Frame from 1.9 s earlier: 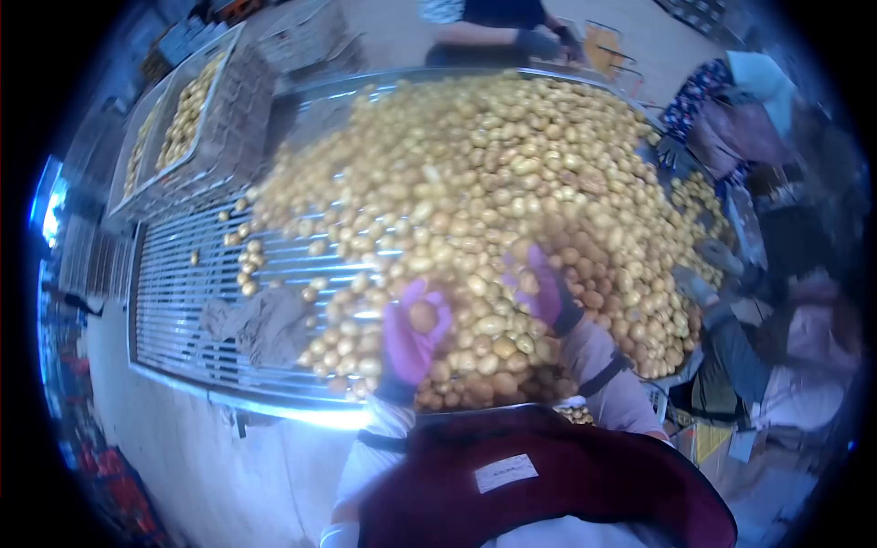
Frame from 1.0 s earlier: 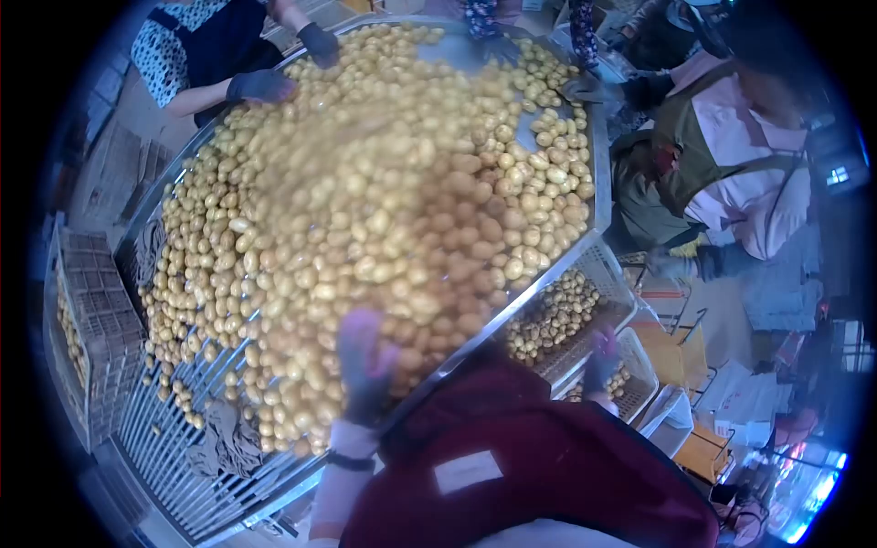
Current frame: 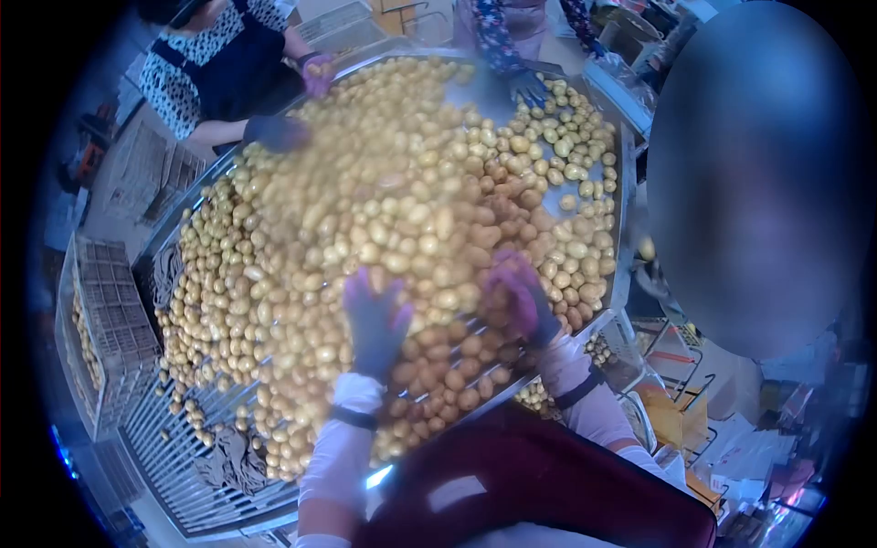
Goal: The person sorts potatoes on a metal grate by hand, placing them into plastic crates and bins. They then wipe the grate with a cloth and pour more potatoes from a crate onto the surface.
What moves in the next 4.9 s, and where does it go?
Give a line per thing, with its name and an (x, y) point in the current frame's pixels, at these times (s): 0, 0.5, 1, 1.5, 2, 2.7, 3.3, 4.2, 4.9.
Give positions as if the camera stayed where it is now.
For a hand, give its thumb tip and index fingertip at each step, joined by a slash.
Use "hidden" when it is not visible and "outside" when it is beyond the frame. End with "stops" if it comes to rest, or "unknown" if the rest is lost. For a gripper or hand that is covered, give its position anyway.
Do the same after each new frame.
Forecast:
handful of small potatoes: hidden hidden hidden hidden hidden hidden hidden (504, 202) (540, 356)
left hand: (408, 308)/(399, 281) (449, 347)/(443, 316) (508, 259)/(505, 239) (484, 331)/(481, 321) (477, 315)/(475, 305) (421, 309)/(421, 292) (450, 285)/(452, 259) (445, 297)/(435, 272) (525, 347)/(518, 314)
right hand: (498, 273)/(493, 261) (516, 233)/(519, 210) (624, 419)/(641, 420) (542, 229)/(543, 214) (498, 256)/(495, 248) (592, 295)/(603, 283) (558, 284)/(564, 269) (498, 208)/(500, 201) (576, 337)/(545, 319)

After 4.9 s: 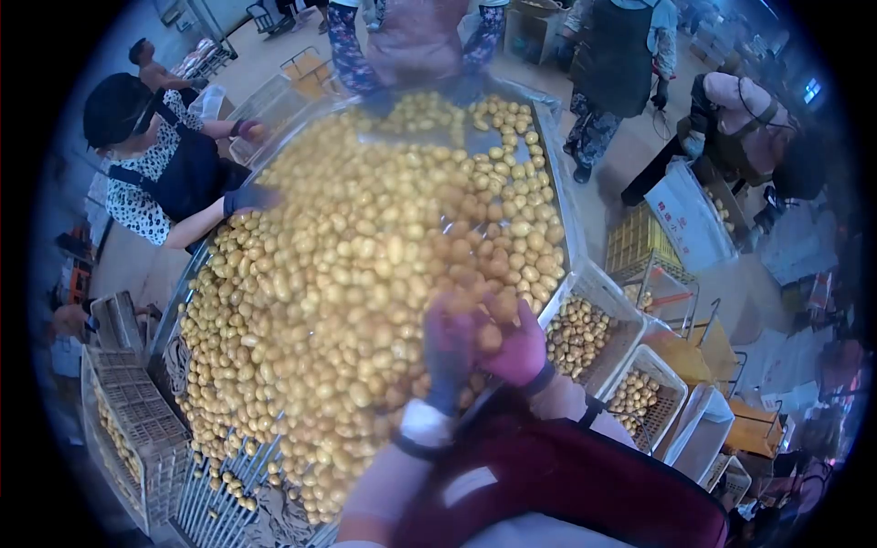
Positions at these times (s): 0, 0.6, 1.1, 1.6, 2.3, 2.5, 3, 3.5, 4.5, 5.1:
handful of small potatoes: hidden hidden hidden hidden (391, 281) (493, 320) hidden hidden hidden hidden
left hand: (474, 325)/(462, 299) (415, 267)/(396, 243) (415, 295)/(407, 283) (354, 238)/(347, 226) (364, 292)/(356, 276) (474, 337)/(460, 304) (390, 331)/(370, 306) (401, 330)/(380, 307) (363, 311)/(350, 296) (322, 285)/(315, 280)
right hand: (517, 301)/(485, 295) (661, 391)/(661, 382) (433, 231)/(431, 202) (386, 241)/(386, 233) (386, 267)/(377, 258) (501, 304)/(472, 300) (649, 390)/(655, 387) (479, 233)/(499, 204) (361, 221)/(356, 208) (392, 219)/(395, 208)

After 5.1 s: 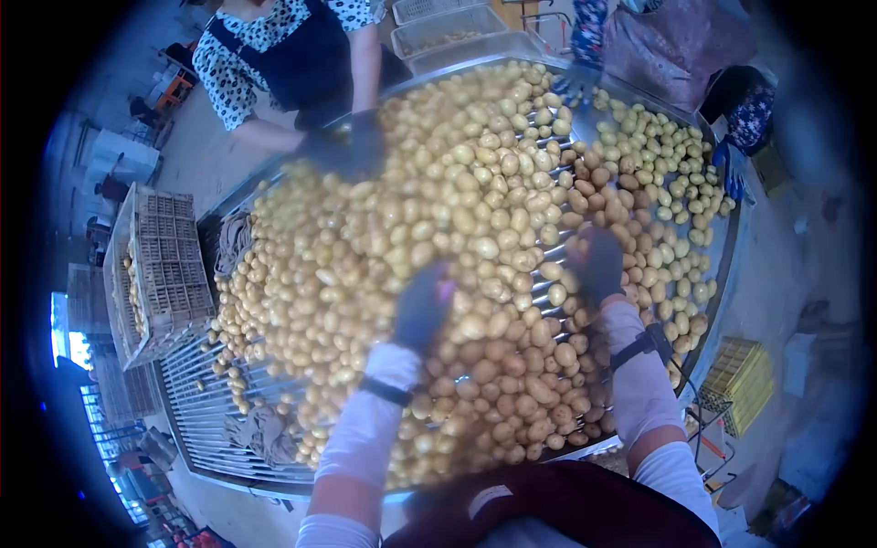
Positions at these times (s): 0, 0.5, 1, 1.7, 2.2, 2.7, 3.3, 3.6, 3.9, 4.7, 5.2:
handful of small potatoes: hidden hidden hidden hidden hidden hidden (555, 381) (524, 362) (523, 447) hidden hidden
left hand: (449, 286)/(443, 270) (403, 370)/(395, 353) (481, 429)/(469, 395) (476, 386)/(469, 349) (479, 407)/(471, 375) (469, 402)/(466, 370) (471, 425)/(467, 400) (465, 438)/(461, 417) (462, 447)/(463, 423) (459, 480)/(458, 472) (404, 454)/(398, 438)
right hand: (565, 251)/(575, 241) (450, 317)/(453, 313) (484, 418)/(465, 399) (652, 516)/(654, 508) (579, 329)/(594, 300) (572, 347)/(575, 334) (547, 393)/(555, 368) (517, 373)/(523, 343) (528, 436)/(505, 418) (642, 486)/(662, 485) (518, 390)/(513, 373)

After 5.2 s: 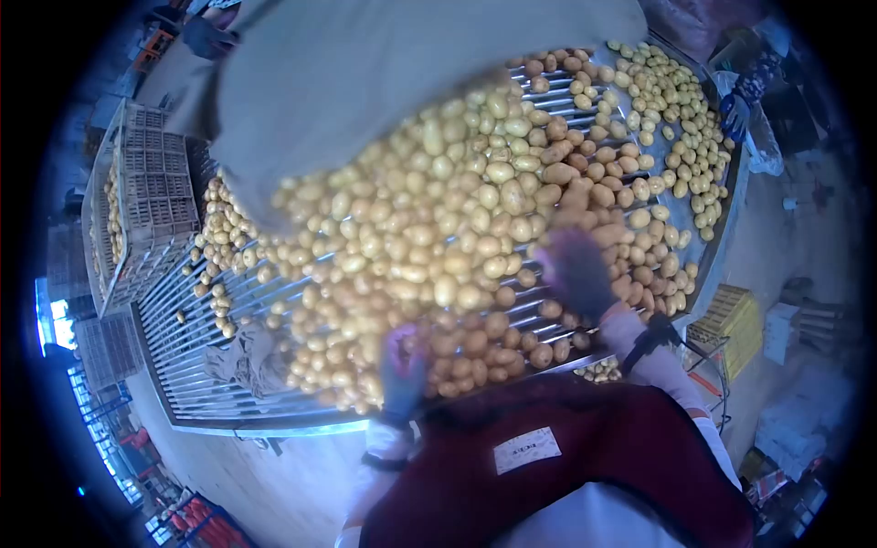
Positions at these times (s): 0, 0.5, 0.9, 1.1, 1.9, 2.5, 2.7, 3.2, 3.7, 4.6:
handful of small potatoes: hidden (480, 295) (542, 290) (579, 323) (654, 442) hidden hidden hidden hidden hidden
left hand: (428, 347)/(419, 330) (459, 328)/(462, 312) (498, 328)/(497, 307) (515, 318)/(510, 297) (427, 276)/(415, 244) (500, 286)/(499, 246) (527, 312)/(525, 275) (548, 302)/(548, 268) (539, 253)/(535, 221) (515, 145)/(510, 123)
right hand: (550, 273)/(545, 254) (498, 293)/(482, 276) (533, 299)/(531, 278) (564, 322)/(555, 303) (672, 430)/(668, 425) (660, 388)/(686, 394) (620, 299)/(650, 277) (638, 159)/(653, 133) (592, 238)/(601, 213) (584, 207)/(586, 202)

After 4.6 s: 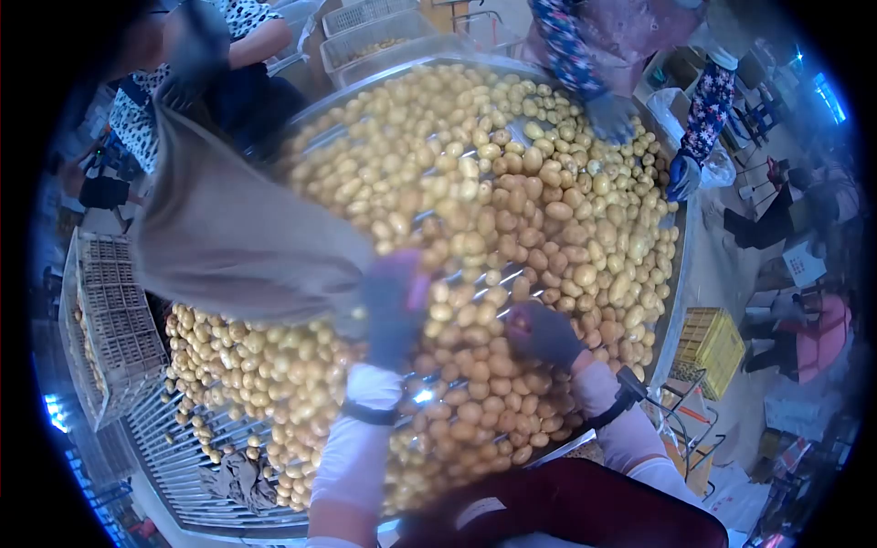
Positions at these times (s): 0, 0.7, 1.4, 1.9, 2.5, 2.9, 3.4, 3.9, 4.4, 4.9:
handful of small potatoes: hidden hidden hidden hidden hidden (501, 315) (593, 475) (620, 509) hidden hidden
left hand: (426, 285)/(417, 262) (477, 376)/(467, 356) (532, 443)/(534, 415) (368, 381)/(354, 353) (400, 386)/(386, 367) (401, 388)/(391, 375) (593, 478)/(607, 465) (573, 478)/(586, 449) (533, 439)/(536, 432) (494, 432)/(494, 417)
right hand: (510, 329)/(513, 321) (430, 230)/(424, 219) (539, 415)/(519, 403) (649, 496)/(653, 486) (476, 283)/(470, 272) (493, 331)/(487, 306) (611, 456)/(585, 437) (647, 495)/(637, 495) (578, 426)/(591, 408) (559, 353)/(567, 339)

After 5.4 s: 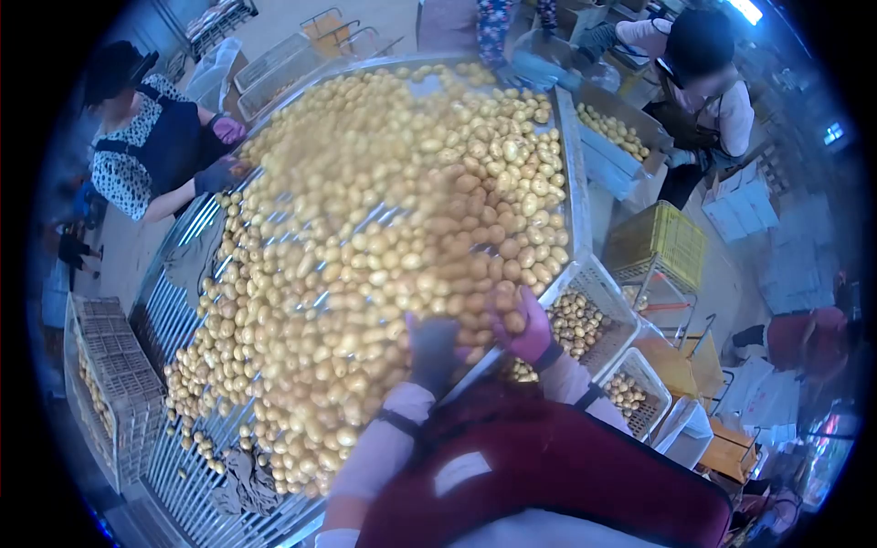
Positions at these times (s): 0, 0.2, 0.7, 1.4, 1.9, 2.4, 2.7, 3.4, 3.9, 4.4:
handful of small potatoes: (511, 315) (518, 338) (630, 387) hidden hidden hidden hidden hidden hidden hidden
small yellow potato: hidden hidden hidden hidden hidden hidden (409, 205) (411, 178) hidden hidden
left hand: (469, 350)/(457, 328) (494, 354)/(484, 337) (430, 308)/(424, 286) (381, 272)/(364, 249) (383, 270)/(365, 248) (382, 269)/(365, 250) (365, 275)/(356, 259) (362, 284)/(353, 280) stops
right hand: (502, 304)/(495, 293) (500, 341)/(509, 314) (642, 372)/(639, 368) (455, 155)/(452, 140) (438, 159)/(440, 145) (414, 185)/(417, 178) (387, 216)/(394, 202) (415, 187)/(414, 167) (365, 185)/(371, 172) (360, 186)/(356, 168)

